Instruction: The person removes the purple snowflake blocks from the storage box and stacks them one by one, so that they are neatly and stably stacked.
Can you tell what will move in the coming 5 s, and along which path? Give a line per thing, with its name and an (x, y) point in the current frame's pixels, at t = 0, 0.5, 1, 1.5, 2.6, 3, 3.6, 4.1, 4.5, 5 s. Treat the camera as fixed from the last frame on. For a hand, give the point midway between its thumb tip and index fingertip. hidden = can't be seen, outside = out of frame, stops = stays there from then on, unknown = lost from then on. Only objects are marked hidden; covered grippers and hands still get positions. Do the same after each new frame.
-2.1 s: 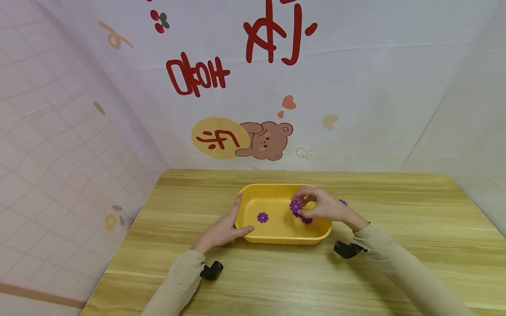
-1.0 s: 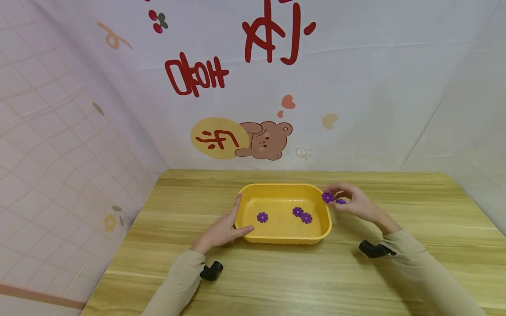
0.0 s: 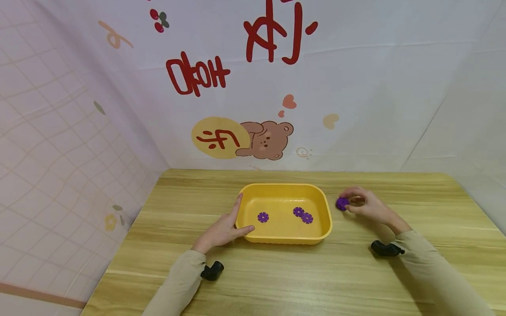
right hand: (345, 204) (346, 205) (345, 205) (345, 204) (323, 193) (308, 197) (283, 191) (266, 200) (262, 210) (263, 216)

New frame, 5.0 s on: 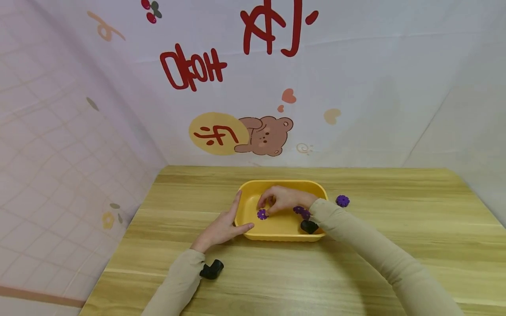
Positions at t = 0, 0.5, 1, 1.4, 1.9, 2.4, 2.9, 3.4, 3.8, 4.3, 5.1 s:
purple snowflake block: (263, 214) (262, 214) (262, 215) (262, 214) (263, 216) (263, 214) (262, 201) (274, 187) (292, 183) (315, 184) (340, 187)
right hand: (263, 213) (263, 216) (262, 216) (262, 217) (263, 218) (263, 217) (263, 204) (274, 191) (293, 185) (315, 186) (341, 190)

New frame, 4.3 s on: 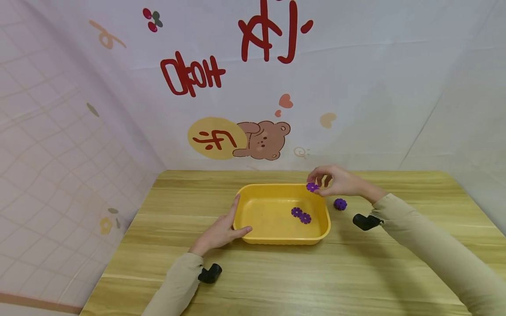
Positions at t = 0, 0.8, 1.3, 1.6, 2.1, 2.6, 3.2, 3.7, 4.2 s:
purple snowflake block: (312, 187) (337, 190) (340, 197) (340, 200) stops
right hand: (313, 189) (339, 193) (342, 200) (342, 203) (342, 204) (341, 200) (332, 189) (315, 194) (298, 202)

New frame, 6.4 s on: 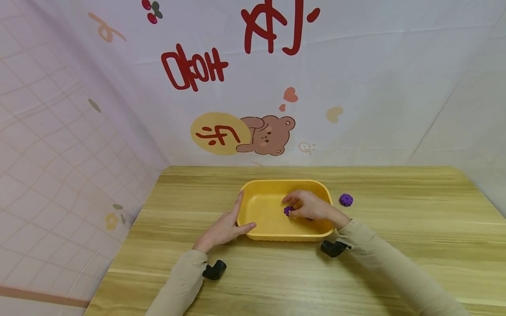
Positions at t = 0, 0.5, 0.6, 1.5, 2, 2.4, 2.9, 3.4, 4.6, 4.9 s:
purple snowflake block: (289, 211) (284, 217) (284, 217) (283, 220) (281, 216) (287, 206) (302, 194) (322, 189) (346, 194) (346, 197)
right hand: (287, 211) (283, 219) (283, 220) (281, 224) (280, 221) (286, 210) (302, 199) (322, 193) (346, 196) (347, 198)

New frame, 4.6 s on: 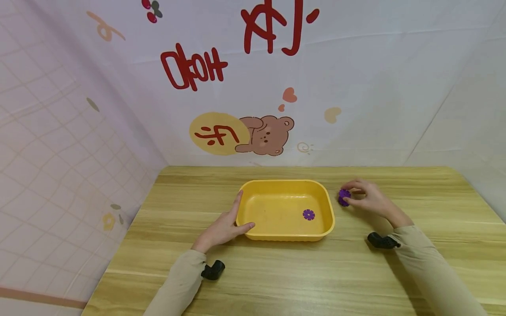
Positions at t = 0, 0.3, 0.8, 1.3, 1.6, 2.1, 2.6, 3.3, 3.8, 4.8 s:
purple snowflake block: (308, 214) (308, 214) (308, 214) (308, 214) (308, 214) (308, 214) (308, 214) (308, 214) (308, 214) (287, 220)
right hand: (345, 196) (346, 198) (346, 200) (347, 198) (346, 196) (337, 199) (327, 202) (307, 203) (296, 206) (287, 219)

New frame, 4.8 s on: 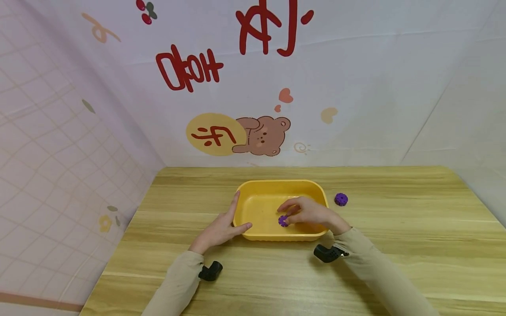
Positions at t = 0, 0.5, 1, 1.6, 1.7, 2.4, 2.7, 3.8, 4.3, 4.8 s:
purple snowflake block: (284, 220) (280, 222) (278, 224) (278, 226) (278, 226) (274, 224) (275, 218) (301, 201) (320, 190) (346, 186)
right hand: (284, 219) (281, 225) (280, 228) (279, 229) (278, 230) (275, 227) (277, 222) (303, 204) (321, 193) (348, 189)

